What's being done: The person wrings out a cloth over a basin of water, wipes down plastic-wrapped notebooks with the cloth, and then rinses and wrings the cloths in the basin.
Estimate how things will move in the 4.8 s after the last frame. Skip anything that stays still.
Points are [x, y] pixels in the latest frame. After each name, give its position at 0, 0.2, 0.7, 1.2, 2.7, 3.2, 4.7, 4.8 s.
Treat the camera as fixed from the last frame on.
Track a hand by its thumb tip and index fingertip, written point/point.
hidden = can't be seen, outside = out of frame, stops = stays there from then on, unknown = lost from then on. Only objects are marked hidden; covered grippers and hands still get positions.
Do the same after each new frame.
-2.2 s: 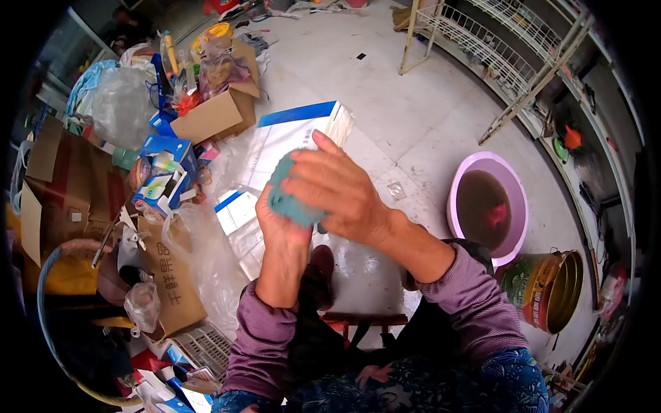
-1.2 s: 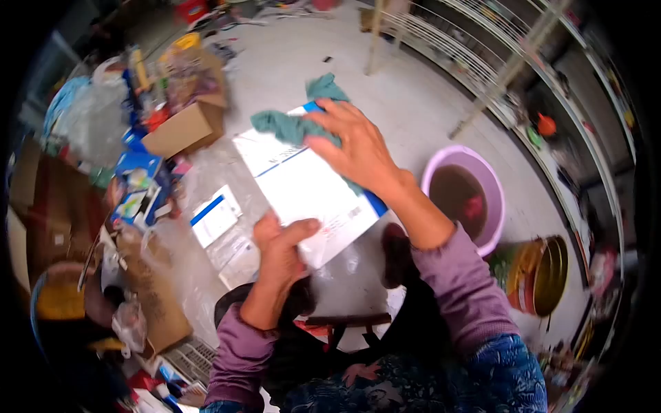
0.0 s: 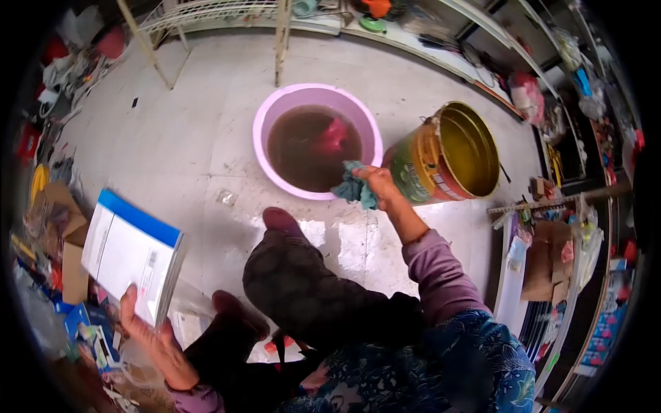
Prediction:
teal cloth: [354, 186] [327, 183] [274, 206] [301, 154] [292, 153] [266, 133] [256, 115] [256, 115]
pink cloth: [332, 136] [332, 136] [332, 136] [332, 136] [332, 136] [332, 136] [278, 137] [278, 135]
plastic-wrapped white and blue notebook pack: [132, 253] [127, 255] [151, 349] [198, 346] [185, 295] stops
left hand: [126, 288]/[129, 272] [124, 290]/[125, 273] [160, 361]/[158, 355] [211, 358]/[206, 358] [271, 170]/[274, 168] [278, 146]/[290, 149] [280, 135]/[288, 136] [281, 132]/[289, 132]
right hand: [353, 168]/[348, 168] [350, 159]/[343, 158] [303, 165]/[299, 166] [321, 136]/[322, 138] [322, 164]/[317, 152] [295, 140]/[292, 132] [283, 137]/[285, 135] [286, 129]/[289, 130]

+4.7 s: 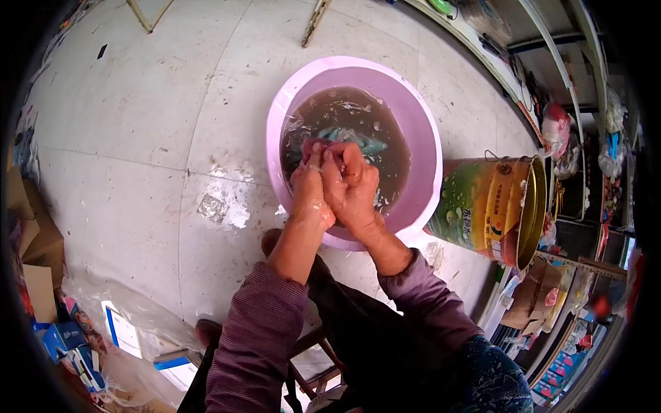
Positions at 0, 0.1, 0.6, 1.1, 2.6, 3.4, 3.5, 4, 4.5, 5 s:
pink cloth: [313, 152] [314, 148] [349, 177] [346, 185] [350, 190] [356, 179] [354, 179] [362, 181] [384, 222] [372, 196]
left hand: [313, 145]/[327, 148] [319, 143]/[332, 143] [321, 153]/[342, 150] [318, 152]/[341, 148] [355, 196]/[375, 201] [350, 194]/[343, 188] [350, 195]/[341, 188] [344, 179]/[382, 193] [381, 217]/[398, 224] [384, 215]/[376, 208]
right hand: [327, 160]/[332, 157] [334, 147]/[339, 147] [368, 135]/[344, 139] [318, 182]/[320, 161] [395, 160]/[337, 135] [345, 163]/[353, 155] [345, 159]/[352, 155] [413, 134]/[336, 117] [409, 178]/[395, 178] [365, 140]/[353, 160]

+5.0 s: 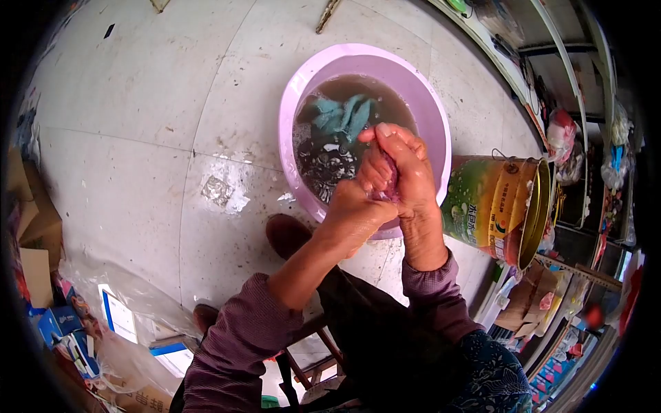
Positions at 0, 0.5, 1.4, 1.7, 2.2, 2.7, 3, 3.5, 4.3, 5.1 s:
teal cloth: [342, 116] [342, 116] [342, 116] [342, 116] [342, 116] [342, 116] [342, 116] [342, 116] [342, 116] [368, 138]
pink cloth: [386, 184] [365, 184] [217, 152] [107, 347] [115, 383] outside [519, 377] [549, 297] [502, 250] [502, 250]
left hand: [397, 204]/[389, 196] [368, 194]/[353, 178] [275, 269]/[211, 216] unknown
right hand: [385, 127]/[372, 145] [374, 136]/[369, 136] [260, 159]/[214, 132] unknown

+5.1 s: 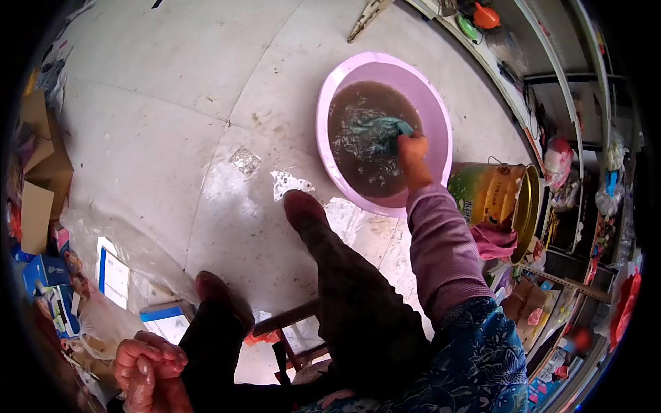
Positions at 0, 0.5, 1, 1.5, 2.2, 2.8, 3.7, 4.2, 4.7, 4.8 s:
teal cloth: [384, 133] [403, 144] [393, 149] [389, 150] [374, 130] [390, 137] [396, 131] [399, 133] [348, 101] [295, 102]
left hand: [138, 365]/[157, 356] [272, 274]/[278, 265] [365, 157]/[362, 156] [366, 133]/[367, 139] [362, 127]/[370, 130] [363, 108]/[385, 118] [382, 126]/[381, 138] [379, 114]/[363, 118] [279, 79]/[314, 104] [192, 93]/[280, 110]
right hand: [393, 137]/[397, 131] [424, 150]/[425, 134] [392, 163]/[400, 153] [387, 167]/[394, 153] [372, 125]/[381, 136] [398, 118]/[386, 106] [387, 118]/[387, 129] [412, 116]/[411, 120] [370, 54]/[356, 60] [306, 20]/[289, 36]

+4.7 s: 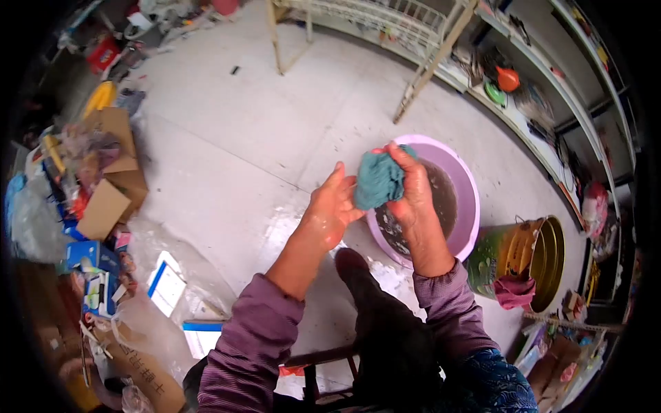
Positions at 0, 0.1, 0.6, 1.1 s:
teal cloth: [379, 178] [344, 179] [145, 318] [151, 315]
left hand: [337, 163]/[360, 179] [293, 168]/[337, 182] [136, 313]/[147, 282] [112, 306]/[122, 282]
right hand: [392, 146]/[384, 150] [348, 137]/[341, 143] [156, 360]/[129, 333] [152, 355]/[148, 325]

